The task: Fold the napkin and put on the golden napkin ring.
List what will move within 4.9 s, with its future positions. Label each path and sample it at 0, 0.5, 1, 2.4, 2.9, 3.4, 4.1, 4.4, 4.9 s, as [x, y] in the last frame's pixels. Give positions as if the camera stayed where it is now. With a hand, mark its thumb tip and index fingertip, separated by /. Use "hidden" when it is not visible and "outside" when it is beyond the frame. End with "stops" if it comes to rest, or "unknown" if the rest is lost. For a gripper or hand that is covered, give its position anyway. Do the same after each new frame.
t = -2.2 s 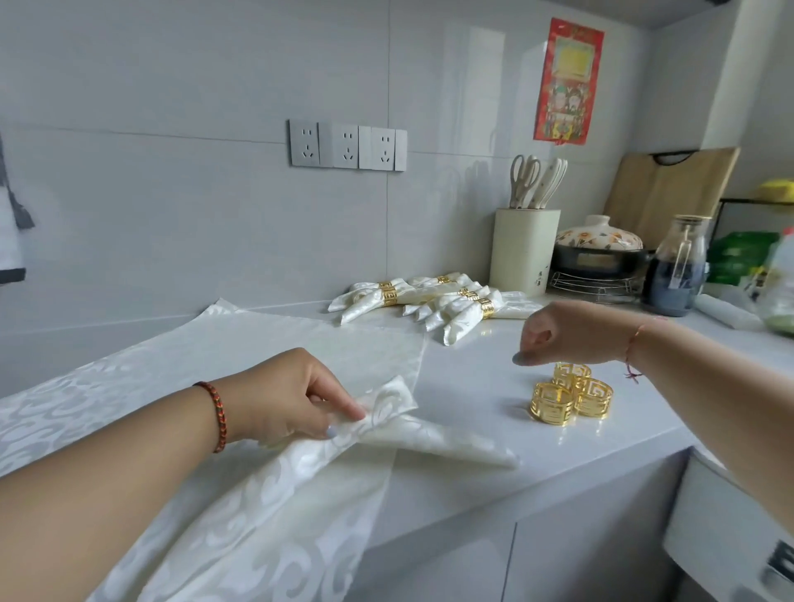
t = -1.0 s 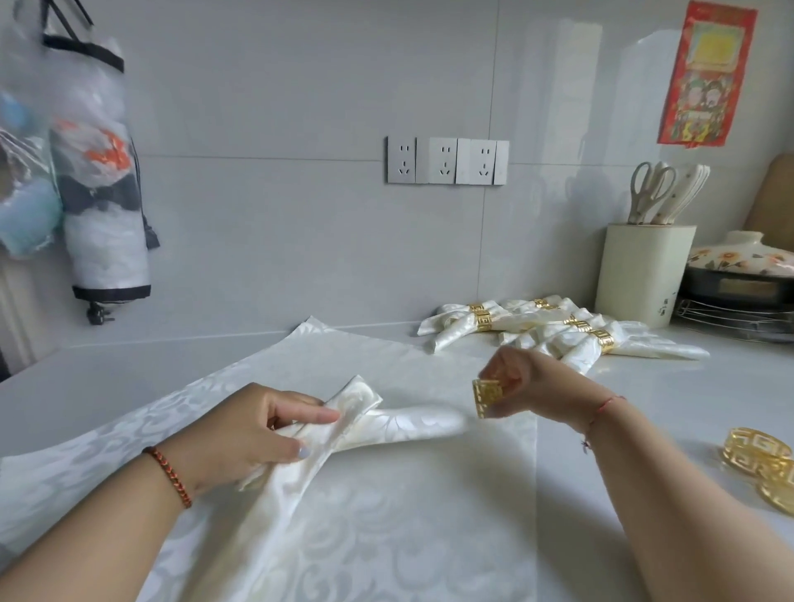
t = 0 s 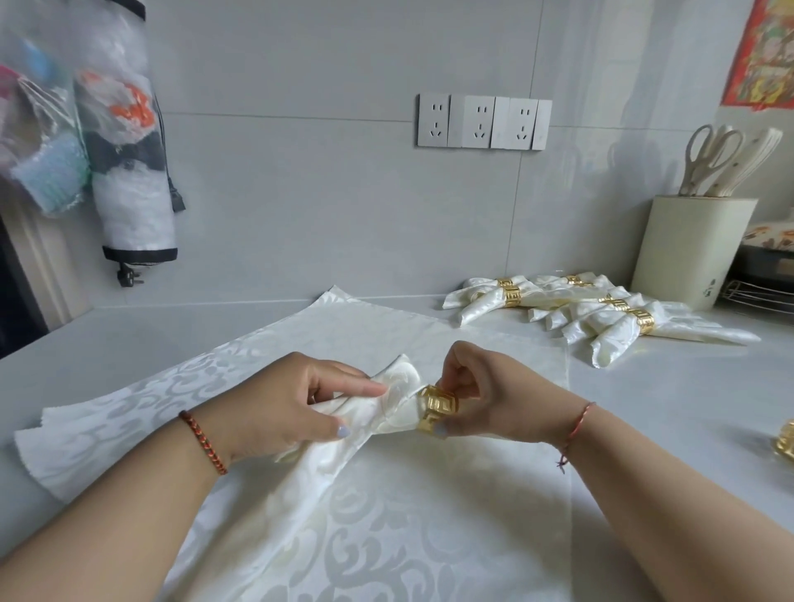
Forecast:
white patterned napkin: [354, 425] [366, 443] [370, 456] [387, 411] [383, 425] [373, 418] [374, 424] [376, 423] [386, 410]
golden napkin ring: [435, 408] [431, 405] [422, 418] [417, 387] [407, 394] [379, 411] [391, 417] [393, 416] [402, 404]
left hand: [351, 433]/[390, 392] [352, 455]/[409, 417] [340, 466]/[407, 438] [365, 432]/[365, 400] [420, 397]/[390, 408] [393, 420]/[386, 411] [378, 391]/[357, 411] [364, 397]/[354, 414] [368, 419]/[360, 398]
right hand: [433, 432]/[447, 389] [430, 424]/[447, 384] [425, 442]/[433, 390] [430, 367]/[436, 390] [422, 370]/[429, 393] [424, 365]/[425, 351] [418, 385]/[433, 386] [422, 381]/[437, 388] [434, 371]/[445, 378]

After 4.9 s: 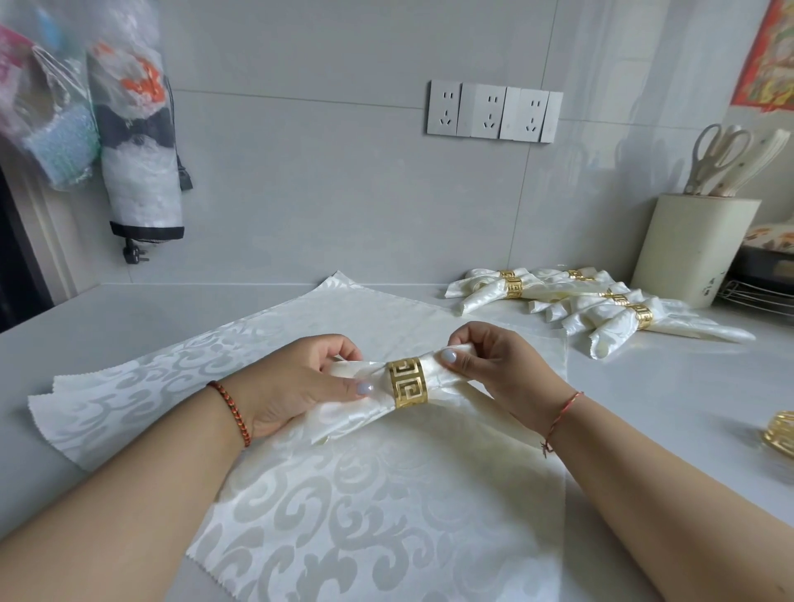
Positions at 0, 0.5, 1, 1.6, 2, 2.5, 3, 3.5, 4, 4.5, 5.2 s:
white patterned napkin: [391, 387] [406, 373] [464, 332] [514, 291] [515, 301] stops
golden napkin ring: [407, 382] [418, 368] [473, 329] [521, 291] [520, 300] [526, 294] stops
white patterned napkin: [366, 341] [366, 341] [366, 341] [366, 341] [366, 341] [366, 341] [366, 341] [366, 341] [366, 341] [361, 434] [327, 466]
left hand: [374, 395]/[365, 376] [376, 387]/[364, 356] [436, 336]/[429, 329] [499, 288]/[484, 288] [496, 290]/[485, 287] [481, 283]/[478, 293] [409, 363]/[402, 358] [381, 481]/[378, 416] [364, 447]/[371, 401] [364, 434]/[374, 432] unknown
right hand: [438, 353]/[448, 360] [455, 351]/[481, 334] [527, 305]/[535, 299] [563, 272]/[556, 263] [562, 284]/[557, 282] [539, 275]/[538, 273] [442, 366]/[454, 369] [389, 440]/[398, 390] outside/[389, 546] [427, 478]/[479, 508] unknown

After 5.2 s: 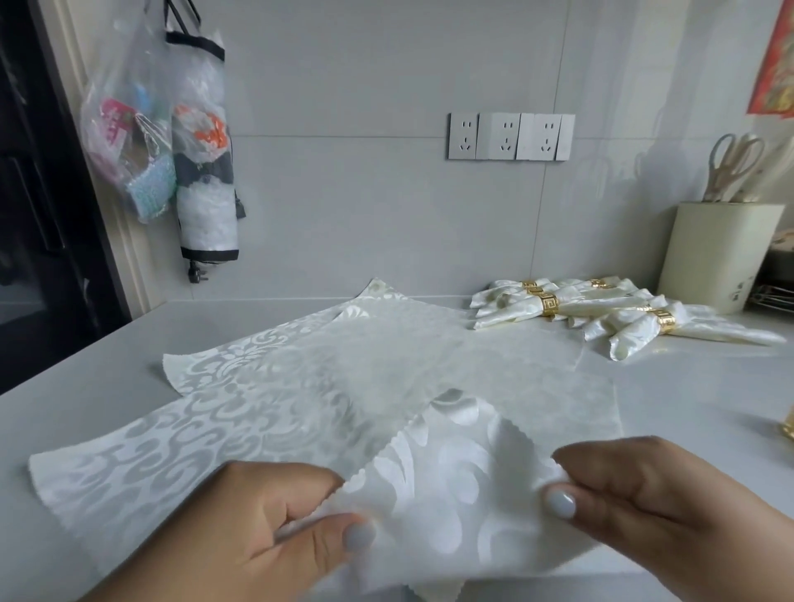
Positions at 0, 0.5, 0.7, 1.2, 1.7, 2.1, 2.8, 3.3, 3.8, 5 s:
white patterned napkin: [377, 416] [361, 439] [350, 421] [350, 409] [362, 408] [417, 405] [406, 409] [402, 411] [398, 409] [404, 416]

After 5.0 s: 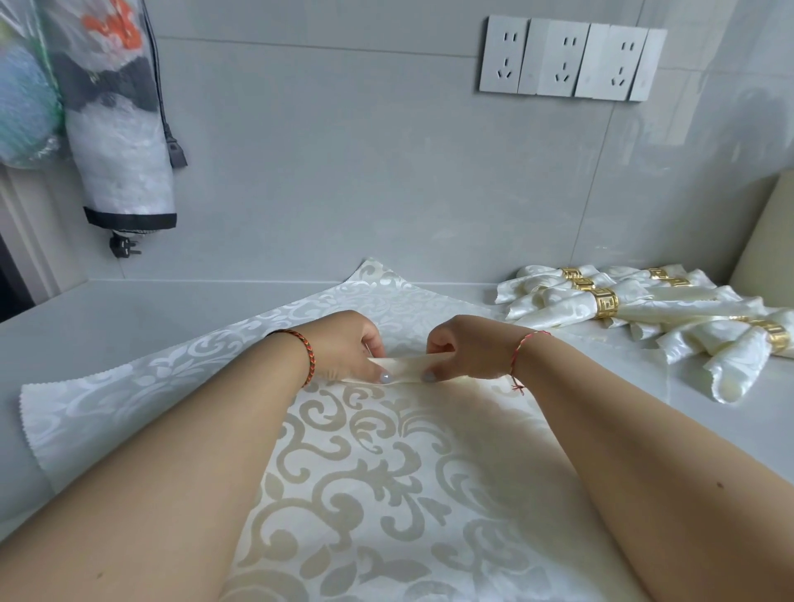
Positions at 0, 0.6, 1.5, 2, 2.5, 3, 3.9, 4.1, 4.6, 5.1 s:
white patterned napkin: [409, 478] [406, 484] [407, 479] [411, 491] [407, 484] [401, 508] [406, 522] [411, 527] [415, 520] [418, 548]
left hand: [392, 375]/[387, 364] [380, 389]/[378, 393] [385, 403]/[378, 382] [368, 402]/[353, 425] [370, 427]/[362, 406] [330, 438]/[350, 460] [311, 476]/[334, 494] [353, 480]/[325, 495] [349, 495]/[359, 482] [362, 519]/[341, 538]
right hand: [423, 375]/[436, 368] [447, 377]/[444, 383] [441, 387]/[426, 378] [452, 400]/[455, 402] [446, 418]/[449, 402] [494, 436]/[467, 446] [514, 453]/[476, 458] [483, 469]/[494, 472] [496, 485]/[504, 473] [499, 513]/[508, 498]

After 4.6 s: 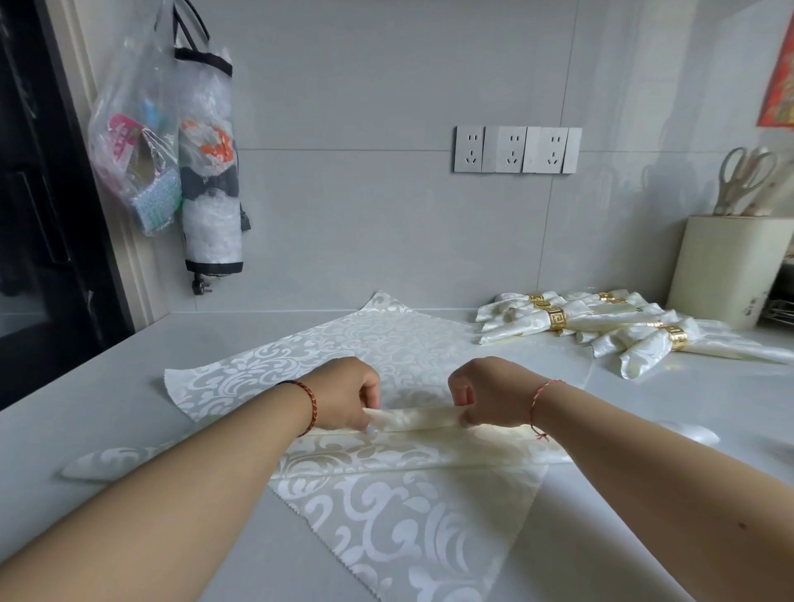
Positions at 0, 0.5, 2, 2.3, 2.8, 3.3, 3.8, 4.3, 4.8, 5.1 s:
white patterned napkin: [409, 438] [410, 448] [402, 466] [375, 471] [352, 469] [365, 486] [376, 504] [381, 501] [442, 487] [466, 472]
left hand: [370, 426]/[375, 413] [378, 432]/[366, 438] [387, 483]/[429, 467] [320, 451]/[298, 484] [301, 476]/[287, 460] [297, 494]/[295, 464] [311, 520]/[322, 519] [294, 515]/[316, 511] [402, 461]/[395, 459] [431, 431]/[404, 460]
right hand: [460, 420]/[463, 410] [459, 431]/[465, 423] [426, 493]/[396, 450] [400, 461]/[429, 480] [373, 463]/[389, 447] [398, 472]/[414, 464] [420, 485]/[376, 500] [421, 481]/[373, 500] [397, 457]/[413, 469] [413, 433]/[431, 468]

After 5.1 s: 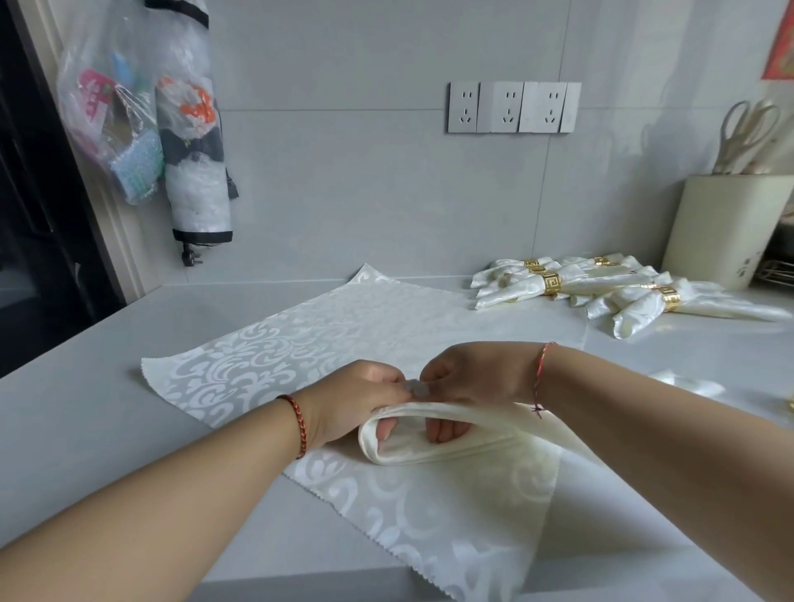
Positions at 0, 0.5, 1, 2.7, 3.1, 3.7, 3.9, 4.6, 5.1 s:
white patterned napkin: [459, 425] [474, 443] [483, 448] [520, 435] [505, 451] [466, 447] [463, 452] [475, 441] [539, 441]
left hand: [425, 387]/[399, 415] [442, 415]/[422, 423] [397, 437]/[432, 435] [440, 501]/[453, 460] [454, 431]/[459, 440] [462, 417]/[402, 419] [466, 442]/[437, 426] [462, 442]/[472, 405] [547, 438]/[574, 424]
right hand: [407, 390]/[426, 422] [452, 420]/[489, 426] [469, 429]/[495, 433] unknown

